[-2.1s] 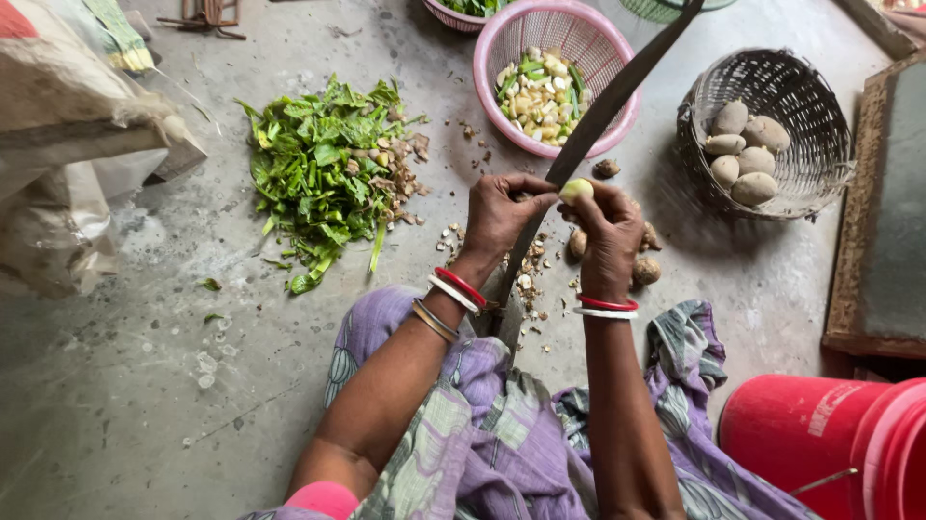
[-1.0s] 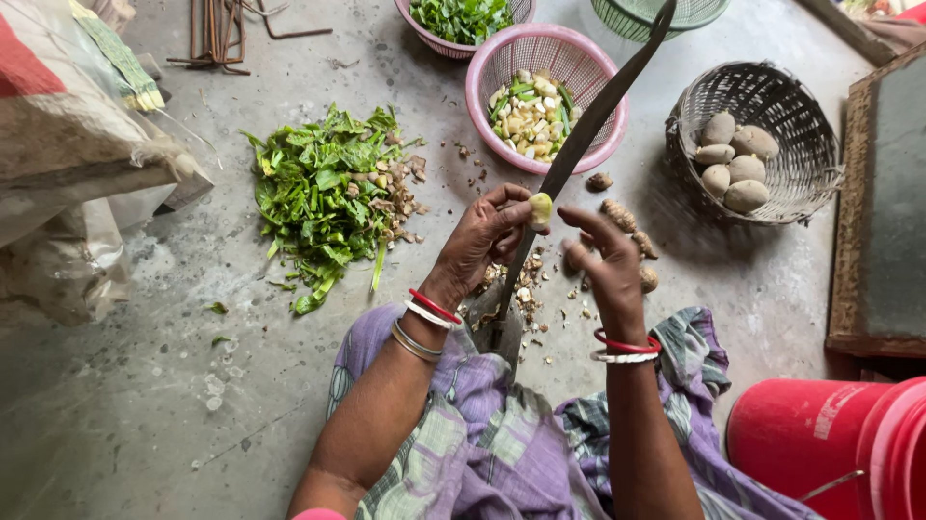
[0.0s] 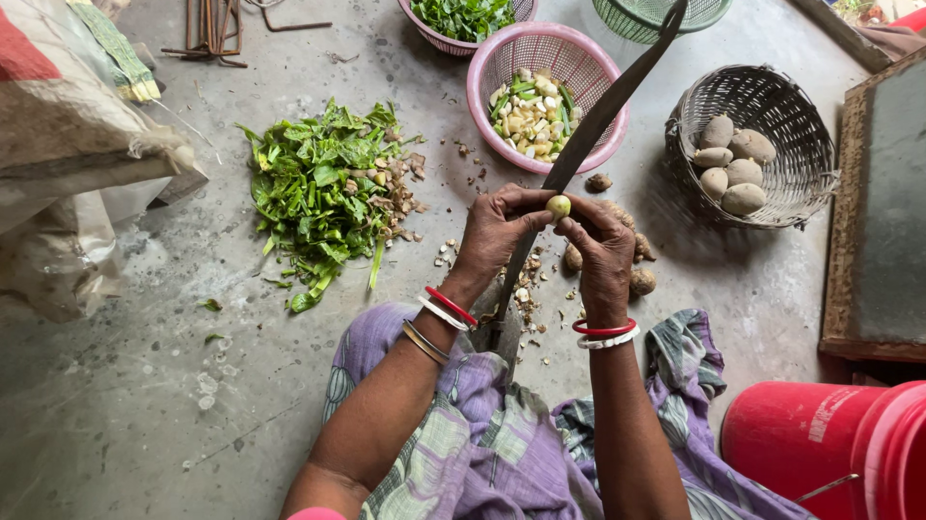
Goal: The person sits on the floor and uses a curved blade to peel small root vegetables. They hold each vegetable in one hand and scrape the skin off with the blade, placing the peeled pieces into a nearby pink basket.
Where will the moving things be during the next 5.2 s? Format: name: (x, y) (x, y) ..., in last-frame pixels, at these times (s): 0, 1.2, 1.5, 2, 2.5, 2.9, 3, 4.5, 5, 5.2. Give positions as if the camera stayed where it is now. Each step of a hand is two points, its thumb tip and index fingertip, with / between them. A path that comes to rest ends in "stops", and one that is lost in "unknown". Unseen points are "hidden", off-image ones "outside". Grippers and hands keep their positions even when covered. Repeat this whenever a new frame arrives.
left hand: (553, 216)/(556, 194) (558, 220)/(558, 197) (553, 210)/(555, 192) (545, 218)/(550, 201) (557, 213)/(559, 193) (551, 206)/(553, 195) (551, 216)/(552, 207) (549, 220)/(553, 209) (554, 223)/(555, 217) (560, 230)/(559, 224)
right hand: (559, 221)/(565, 196) (573, 215)/(578, 210) (563, 216)/(566, 195) (562, 221)/(563, 202) (565, 219)/(570, 197) (572, 209)/(564, 196) (584, 219)/(571, 205) (575, 224)/(575, 213) (563, 230)/(569, 221) (579, 226)/(574, 234)

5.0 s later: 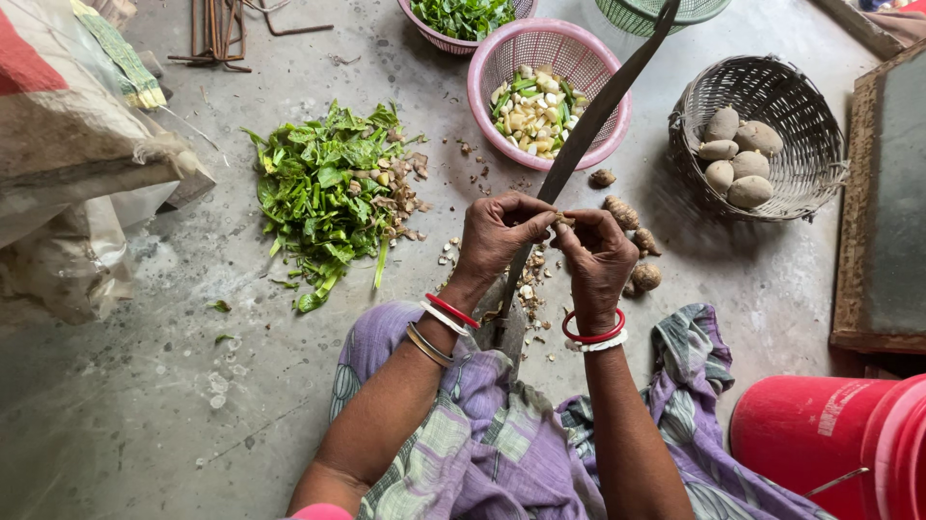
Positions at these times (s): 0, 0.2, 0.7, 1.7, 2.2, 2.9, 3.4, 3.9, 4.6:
small slender taro root: (561, 218) (566, 224) (565, 223) (618, 215) (614, 213) (610, 221) (576, 218) (565, 212) (565, 206)
left hand: (552, 216)/(552, 210) (558, 223)/(557, 218) (556, 219)/(551, 213) outside unknown
right hand: (561, 223)/(566, 214) (577, 219)/(572, 227) (572, 244)/(575, 209) (637, 220)/(631, 211) (640, 220)/(634, 211) (632, 222)/(627, 212) (581, 227)/(586, 209) (562, 223)/(569, 200) (573, 213)/(575, 199)

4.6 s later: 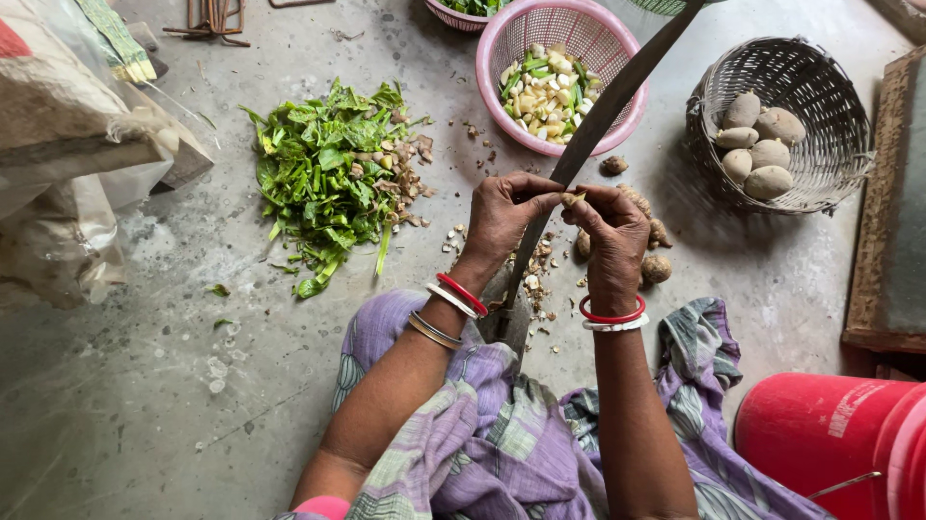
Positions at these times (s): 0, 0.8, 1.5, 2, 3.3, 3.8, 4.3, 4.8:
right hand: (579, 206)/(581, 192) (574, 211)/(575, 196) (571, 206)/(574, 187) (562, 206)/(576, 194) (569, 205)/(573, 186) (567, 206)/(576, 190) (560, 196)/(575, 187) (576, 208)/(578, 188)

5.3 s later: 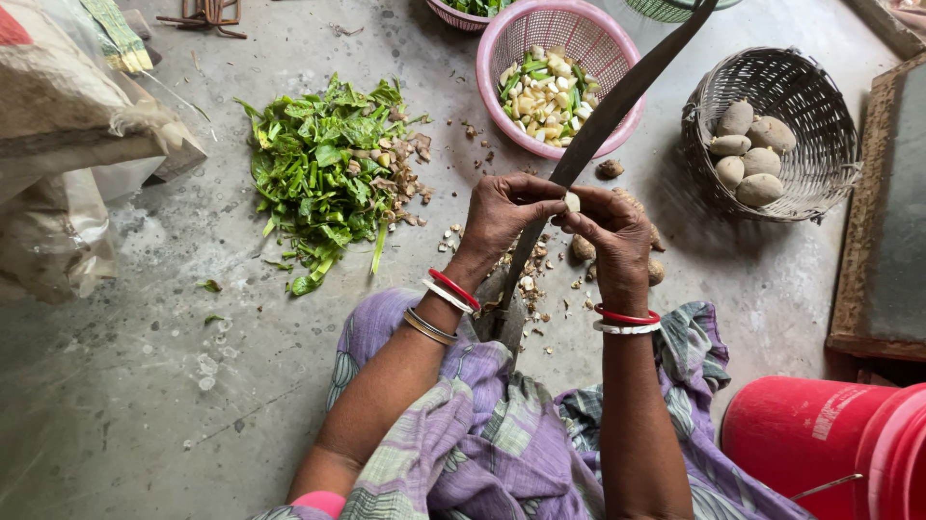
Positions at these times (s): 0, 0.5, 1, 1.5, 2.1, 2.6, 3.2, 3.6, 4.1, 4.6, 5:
right hand: (570, 216)/(574, 191) (569, 209)/(578, 186) (566, 200)/(580, 184) (584, 210)/(582, 186) (570, 207)/(577, 187) (575, 196)/(578, 179) (578, 213)/(578, 190) (567, 206)/(576, 187) (568, 206)/(577, 188) (572, 203)/(575, 187) (594, 209)/(589, 184)

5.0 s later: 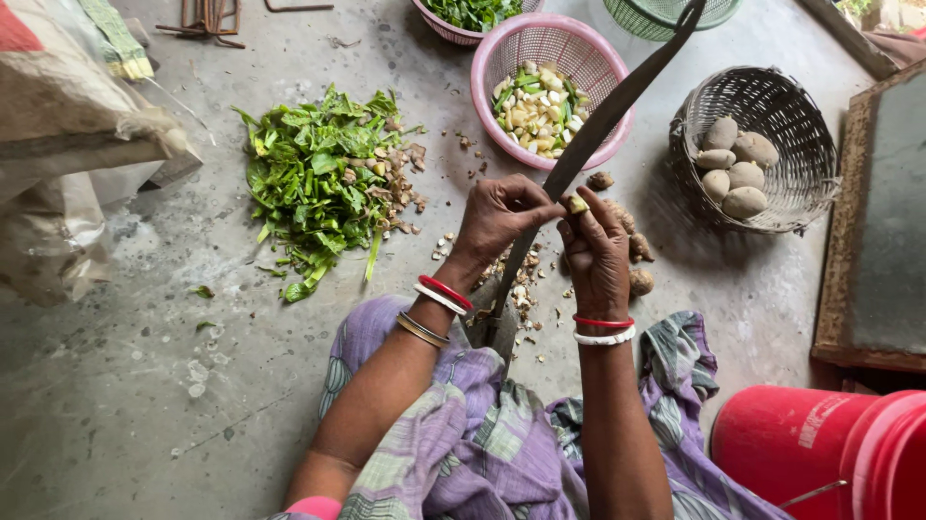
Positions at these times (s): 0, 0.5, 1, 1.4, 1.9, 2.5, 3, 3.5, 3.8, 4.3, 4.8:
left hand: (558, 210)/(553, 204) (557, 211)/(560, 196) (564, 199)/(562, 186) (563, 204)/(560, 192) (568, 196)/(567, 186) (565, 210)/(563, 194) (564, 207)/(560, 190) (563, 214)/(556, 204) (564, 209)/(559, 200) stops
right hand: (589, 215)/(584, 190) (563, 217)/(572, 196) (569, 205)/(577, 187) (569, 208)/(579, 190) (584, 199)/(585, 181) (574, 216)/(583, 199) (570, 210)/(579, 198) (582, 220)/(580, 198) (583, 216)/(576, 197) (572, 216)/(573, 198) (563, 214)/(568, 198)

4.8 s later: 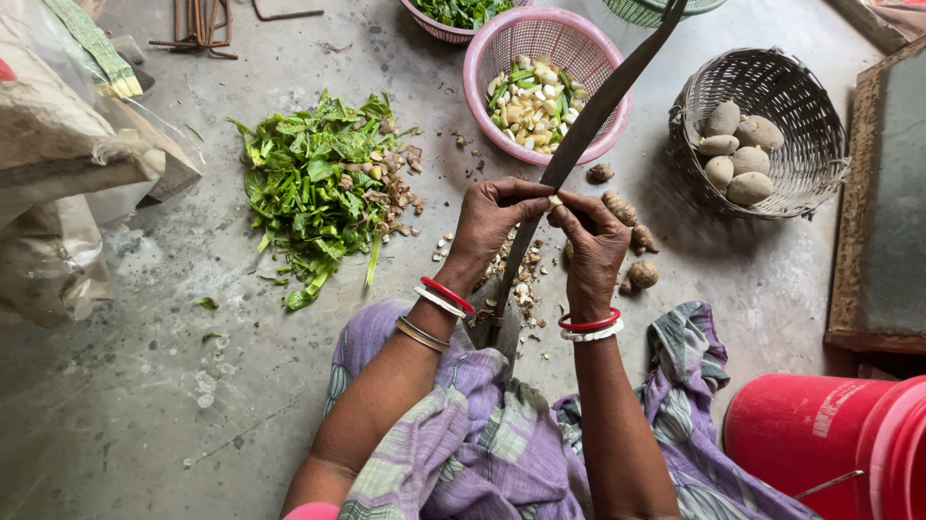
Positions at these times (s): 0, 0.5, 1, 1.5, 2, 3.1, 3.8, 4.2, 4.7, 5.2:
small brown taro root: hidden hidden (616, 280) (616, 280) (627, 254) (545, 171) (542, 166) (540, 176) (540, 167) (538, 165)
left hand: (547, 203)/(550, 188) (544, 210)/(546, 201) (522, 189)/(526, 179) (527, 192)/(532, 183) (524, 193)/(528, 185) (519, 180)/(524, 174) stops
right hand: (557, 210)/(562, 193) (554, 208)/(550, 203) (723, 122)/(770, 72) (638, 272)/(643, 257) (637, 250)/(625, 234) (587, 151)/(566, 152) (567, 136)/(552, 144) (576, 150)/(555, 154) (554, 149)/(549, 157) (575, 139)/(558, 150)

